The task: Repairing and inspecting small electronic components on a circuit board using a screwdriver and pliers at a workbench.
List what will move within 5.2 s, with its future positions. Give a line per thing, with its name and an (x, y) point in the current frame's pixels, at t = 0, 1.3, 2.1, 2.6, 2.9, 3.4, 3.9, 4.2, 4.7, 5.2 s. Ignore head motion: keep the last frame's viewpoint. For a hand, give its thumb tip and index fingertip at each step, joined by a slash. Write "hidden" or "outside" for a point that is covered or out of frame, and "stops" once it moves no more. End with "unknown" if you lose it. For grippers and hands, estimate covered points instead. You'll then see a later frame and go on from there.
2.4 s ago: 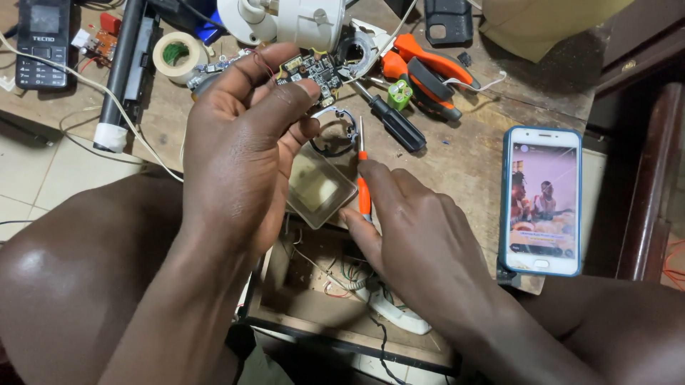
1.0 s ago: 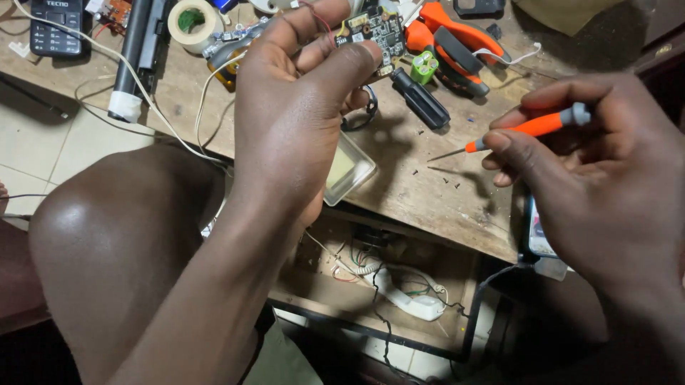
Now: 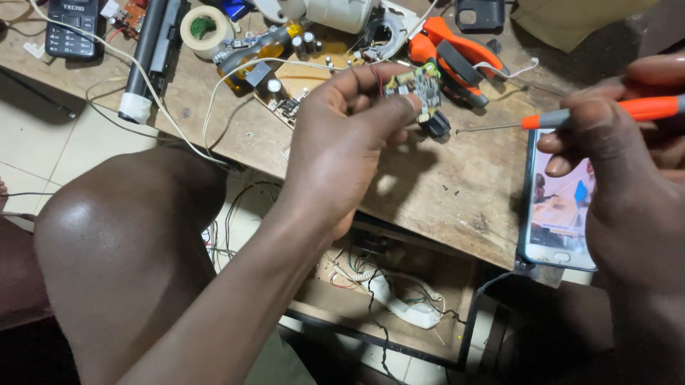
orange and grey precision screwdriver: (583, 115) (597, 111) (599, 111) (594, 112) (594, 115) (592, 116) (590, 118) (593, 116) (592, 116) (580, 125)
small camera circuit board with lens: (415, 92) (461, 123) (461, 120) (455, 113) (455, 113) (457, 115) (455, 113) (455, 115) (455, 118) (449, 119)
left hand: (416, 105)/(407, 75) (464, 133)/(457, 110) (463, 129)/(454, 106) (458, 123)/(451, 100) (458, 123)/(451, 100) (462, 125)/(450, 102) (459, 128)/(454, 101) (458, 126)/(459, 101) (460, 123)/(463, 101) (452, 116)/(456, 104)
right hand: (591, 96)/(627, 70) (591, 100)/(648, 74) (591, 97)/(637, 76) (587, 96)/(632, 77) (588, 101)/(643, 79) (583, 101)/(640, 80) (595, 102)/(643, 82) (601, 91)/(642, 81) (606, 95)/(636, 82) (587, 106)/(624, 96)

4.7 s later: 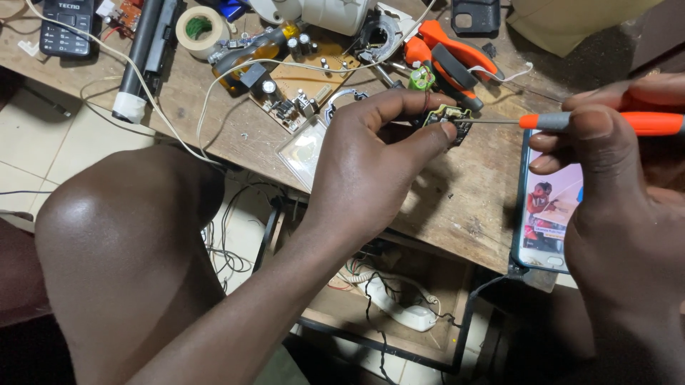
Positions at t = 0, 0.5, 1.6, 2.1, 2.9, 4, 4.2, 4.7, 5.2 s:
orange and grey precision screwdriver: (583, 122) (571, 131) (507, 169) (509, 166) (456, 140) (474, 147) (477, 149) (481, 146) (493, 136)
small camera circuit board with lens: (448, 122) (443, 123) (432, 118) (423, 113) (381, 82) (396, 87) (399, 95) (399, 93) (408, 86)
left hand: (453, 127)/(456, 105) (445, 121)/(450, 109) (434, 121)/(434, 99) (425, 115)/(422, 91) (379, 85)/(386, 60) (397, 93)/(401, 71) (404, 100)/(402, 78) (403, 100)/(400, 80) (413, 88)/(408, 76)
right hand: (597, 101)/(627, 89) (578, 113)/(614, 102) (475, 162)/(502, 156) (473, 149)/(502, 168) (442, 143)/(455, 135) (433, 145)/(484, 124) (452, 140)/(487, 136) (450, 136)/(483, 132) (471, 114)/(481, 135)

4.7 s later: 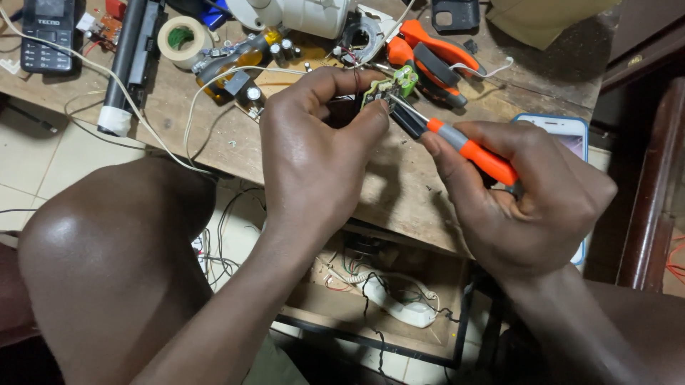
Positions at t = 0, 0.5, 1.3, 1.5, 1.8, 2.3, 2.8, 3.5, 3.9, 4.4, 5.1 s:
orange and grey precision screwdriver: (460, 143) (472, 133) (500, 125) (495, 123) (535, 125) (503, 149) (503, 147) (579, 105) stops
small camera circuit board with lens: (378, 95) (385, 88) (411, 65) (391, 63) (330, 37) (343, 47) (351, 55) (449, 124) (453, 126) (458, 124) (453, 121)
left hand: (382, 102)/(379, 82) (389, 90)/(385, 78) (406, 78)/(406, 43) (393, 74)/(383, 42) (336, 46)/(322, 34) (343, 48)/(338, 35) (357, 54)/(351, 36) (429, 116)/(441, 110) (428, 116)/(444, 111) (430, 114)/(445, 111) (447, 138)/(440, 103)
right hand: (430, 135)/(462, 130) (449, 112)/(461, 132) (491, 107)/(476, 134) (482, 118)/(494, 110) (492, 128)/(534, 111) (484, 143)/(484, 149) (483, 141)/(485, 144) (592, 90)/(585, 92) (601, 89)/(588, 92) (605, 89)/(593, 91) (608, 89)/(594, 88)

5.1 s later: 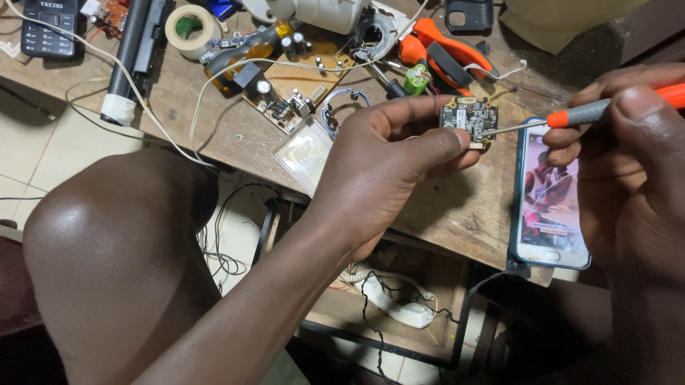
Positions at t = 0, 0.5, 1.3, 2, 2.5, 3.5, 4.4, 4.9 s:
orange and grey precision screwdriver: (601, 109) (610, 103) (614, 104) (556, 127) (547, 132) (604, 111) (583, 121) (583, 119)
small camera circuit board with lens: (469, 122) (468, 120) (471, 137) (427, 118) (427, 120) (437, 129) (457, 144) (459, 144)
left hand: (464, 138)/(454, 103) (463, 136)/(406, 66) (460, 132)/(484, 117) (415, 107)/(443, 99) (412, 109)/(444, 99) (418, 129)/(447, 112) (438, 138)/(467, 122) (448, 140)/(468, 123)
right hand: (628, 94)/(613, 93) (638, 90)/(622, 91) (645, 88)/(623, 93) (535, 124)/(553, 120) (525, 129)/(542, 123) (620, 102)/(584, 106) (574, 105)/(567, 113) (585, 105)/(581, 106)

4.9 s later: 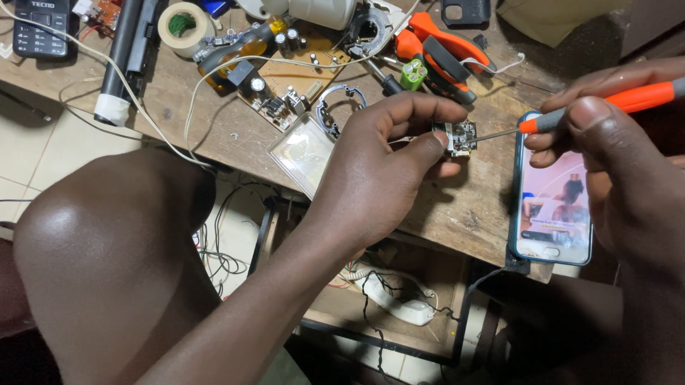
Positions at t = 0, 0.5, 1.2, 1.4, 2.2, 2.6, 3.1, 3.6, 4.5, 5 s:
orange and grey precision screwdriver: (583, 111) (585, 111) (581, 113) (577, 123) (566, 137) (571, 136) (571, 132) (567, 130) (571, 128) (539, 133)
small camera circuit board with lens: (457, 139) (456, 138) (456, 137) (455, 133) (444, 126) (447, 124) (446, 118) (444, 116) (451, 94) (442, 82)
left hand: (445, 134)/(466, 117) (445, 134)/(465, 117) (447, 135)/(466, 118) (453, 139)/(468, 113) (448, 134)/(459, 108) (452, 137)/(460, 106) (454, 129)/(458, 95) (455, 130)/(459, 92) (456, 116)/(450, 39) (452, 122)/(436, 62)
right hand: (585, 97)/(581, 98) (581, 95)/(569, 102) (565, 99)/(580, 98) (553, 110)/(582, 108) (524, 148)/(572, 97) (534, 148)/(574, 90) (532, 146)/(581, 96) (532, 140)/(568, 111) (531, 121)/(558, 115) (511, 136)/(535, 106)

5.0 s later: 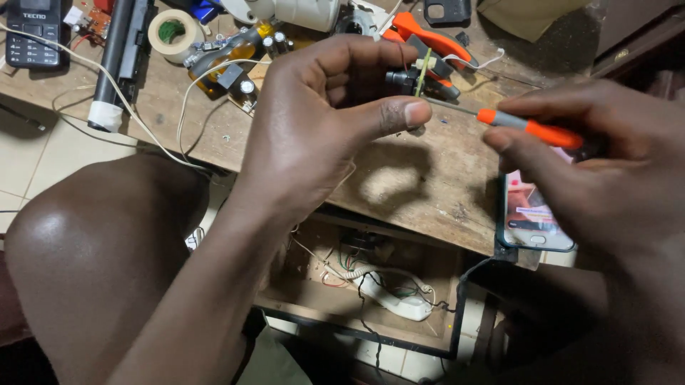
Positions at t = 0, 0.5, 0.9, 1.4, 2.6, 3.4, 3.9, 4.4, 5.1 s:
orange and grey precision screwdriver: (518, 124) (459, 134) (491, 172) (438, 163) (551, 114) (569, 104) (541, 119) (508, 128) (532, 112)
small camera circuit board with lens: (420, 77) (412, 88) (402, 87) (378, 86) (443, 140) (433, 125) (467, 134) (448, 155) (450, 145)
left hand: (430, 115)/(414, 59) (415, 125)/(402, 73) (407, 123)/(395, 72) (384, 114)/(383, 63) (458, 165)/(467, 115) (432, 137)/(433, 111) (398, 142)/(408, 128) (277, 107)/(272, 85) (350, 129)/(345, 58)
right hand: (491, 128)/(513, 98) (458, 144)/(451, 131) (444, 148)/(442, 131) (419, 158)/(418, 134) (495, 107)/(487, 113) (512, 98)/(510, 93) (478, 121)/(487, 110) (454, 120)/(458, 109) (494, 92)/(493, 95)

